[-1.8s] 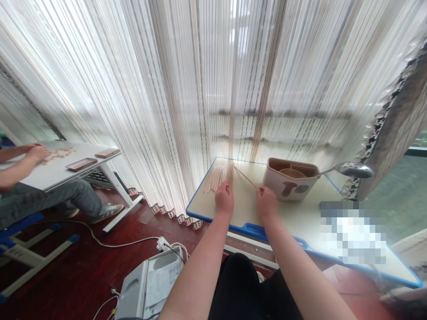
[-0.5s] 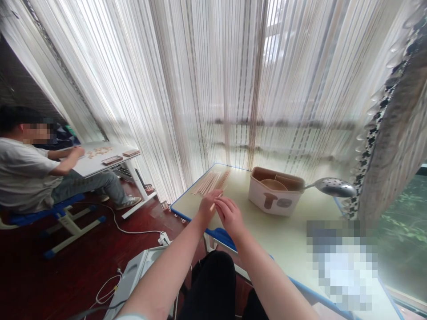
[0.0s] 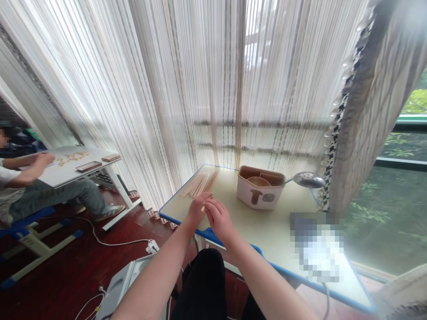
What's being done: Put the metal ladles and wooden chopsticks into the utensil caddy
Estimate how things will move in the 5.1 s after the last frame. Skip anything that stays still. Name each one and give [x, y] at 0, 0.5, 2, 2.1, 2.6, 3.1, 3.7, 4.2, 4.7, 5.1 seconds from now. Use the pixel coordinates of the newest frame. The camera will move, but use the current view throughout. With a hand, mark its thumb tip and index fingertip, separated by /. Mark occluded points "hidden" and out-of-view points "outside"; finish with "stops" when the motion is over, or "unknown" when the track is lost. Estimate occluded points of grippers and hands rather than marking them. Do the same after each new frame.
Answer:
wooden chopstick: [204, 206] [236, 168] [267, 149] [266, 149] [264, 156] [265, 159] [264, 162] [264, 164] [259, 161] [259, 161]
left hand: [209, 198]/[215, 194] [238, 178]/[239, 176] [268, 161]/[269, 159] [268, 159]/[269, 157] [264, 162]/[266, 164] [263, 167]/[264, 167] [260, 164]/[261, 159] [219, 173]/[219, 168] [202, 184]/[204, 178] [197, 189]/[201, 182]
right hand: [208, 208]/[202, 202] [236, 159]/[233, 156] [272, 134]/[270, 135] [271, 134]/[269, 136] [266, 148]/[265, 150] [268, 142]/[263, 142] [268, 145]/[262, 144] [266, 151]/[260, 153] [220, 167]/[212, 163] [210, 191]/[208, 188]

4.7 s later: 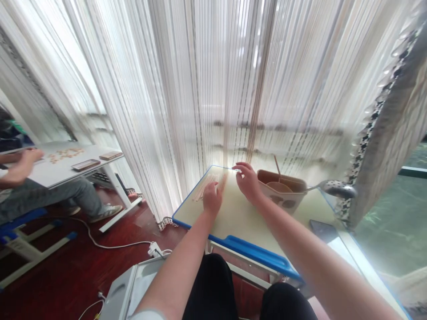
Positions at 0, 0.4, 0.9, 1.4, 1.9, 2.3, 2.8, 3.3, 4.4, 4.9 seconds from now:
wooden chopstick: hidden [223, 186] [227, 196] [231, 194] [230, 193] [228, 189] [232, 170] [283, 146] [291, 159] [283, 164]
left hand: [217, 189]/[219, 183] [211, 194]/[215, 187] [212, 195]/[217, 189] [214, 194]/[217, 189] [225, 196]/[227, 192] [226, 195]/[227, 193] [240, 188]/[242, 185] [285, 169]/[286, 168] [282, 160]/[281, 160] [286, 157]/[284, 156]
right hand: [240, 173]/[232, 168] [224, 197]/[221, 193] [231, 201]/[224, 197] [230, 200]/[225, 199] [228, 192]/[225, 186] [230, 190]/[228, 187] [239, 174]/[237, 172] [288, 143]/[287, 143] [292, 157]/[293, 159] [284, 167]/[285, 168]

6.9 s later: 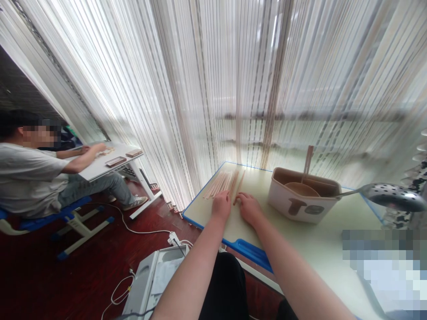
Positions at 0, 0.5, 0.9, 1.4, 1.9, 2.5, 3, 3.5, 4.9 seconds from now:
wooden chopstick: [239, 188] [242, 187] [245, 186] [245, 189] [248, 192] [253, 188] [254, 185] [245, 174] [322, 149]
left hand: [228, 196]/[231, 191] [228, 197]/[231, 192] [233, 201]/[234, 194] [233, 201]/[234, 195] [234, 200]/[235, 194] [239, 196]/[238, 190] [236, 196]/[238, 191] [241, 197]/[242, 191] [315, 168]/[314, 168]
right hand: [243, 203]/[235, 196] [245, 203]/[239, 198] [246, 205]/[241, 204] [245, 203]/[239, 200] [249, 194]/[245, 189] [262, 192]/[266, 186] [256, 189]/[253, 185] [246, 178]/[242, 176] [334, 144]/[333, 145]

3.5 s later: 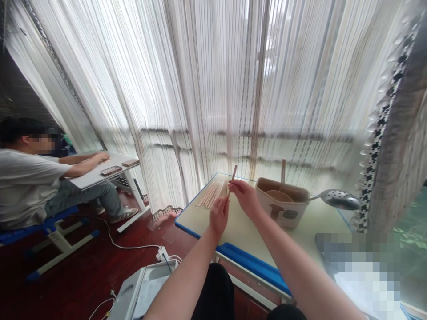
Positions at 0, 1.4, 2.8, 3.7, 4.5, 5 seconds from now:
wooden chopstick: [232, 181] [290, 162] [289, 163] [290, 173] stops
left hand: [229, 203]/[230, 198] [290, 178]/[290, 178] [291, 175]/[289, 179] [288, 169]/[286, 170] [289, 171]/[290, 169] [289, 175]/[289, 173]
right hand: [232, 185]/[229, 183] [297, 158]/[297, 159] [293, 151]/[289, 148] [288, 166]/[288, 165] stops

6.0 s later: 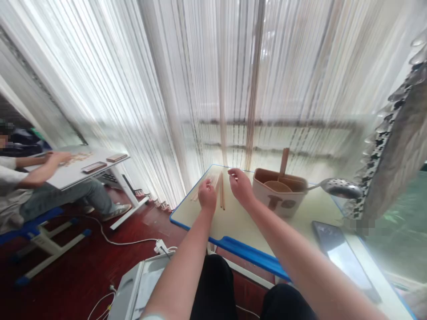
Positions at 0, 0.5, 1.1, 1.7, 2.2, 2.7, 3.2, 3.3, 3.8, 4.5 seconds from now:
wooden chopstick: [223, 191] [221, 191] [232, 190] [232, 195] [237, 187] [236, 189] [243, 182] [249, 180] [296, 136] [308, 139]
left hand: [210, 187]/[211, 181] [212, 194]/[215, 188] [216, 195]/[218, 191] [219, 195]/[218, 184] [220, 193]/[221, 189] [223, 194]/[224, 191] [234, 195]/[237, 191] [242, 192]/[245, 189] [287, 162]/[288, 160] [292, 162]/[295, 158]
right hand: [233, 176]/[228, 173] [225, 204]/[223, 201] [234, 206]/[236, 210] [241, 200]/[248, 205] [252, 189]/[253, 191] [247, 185]/[246, 183] [245, 179]/[242, 176] [254, 173]/[251, 171] [302, 124]/[296, 126] [310, 122]/[309, 127]

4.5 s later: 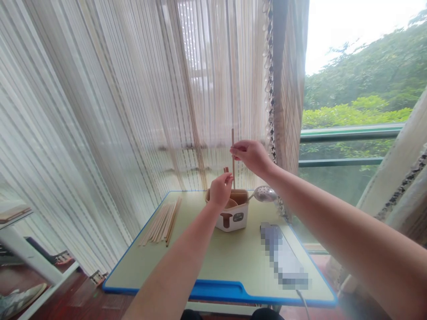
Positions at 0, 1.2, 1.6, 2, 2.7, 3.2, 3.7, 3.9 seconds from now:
wooden chopstick: [225, 172] [225, 172] [225, 178] [225, 180] [220, 184] stops
wooden chopstick: [227, 172] [227, 172] [226, 178] [226, 180] [221, 184] stops
wooden chopstick: [228, 172] [228, 172] [227, 178] [227, 180] [222, 184] stops
wooden chopstick: [234, 160] [233, 172] [230, 178] [229, 179] [222, 184] stops
left hand: [231, 178]/[233, 174] [224, 175]/[221, 171] [224, 174]/[226, 172] [226, 175]/[228, 172] [198, 182]/[196, 177] [158, 222]/[158, 215] [158, 225]/[158, 218] [157, 226]/[158, 219]
right hand: [228, 148]/[231, 151] [231, 169]/[233, 168] [229, 181]/[230, 182] [229, 181]/[230, 181] [214, 163]/[213, 159] [181, 221]/[174, 218] [178, 234]/[174, 235] [180, 237]/[177, 239]

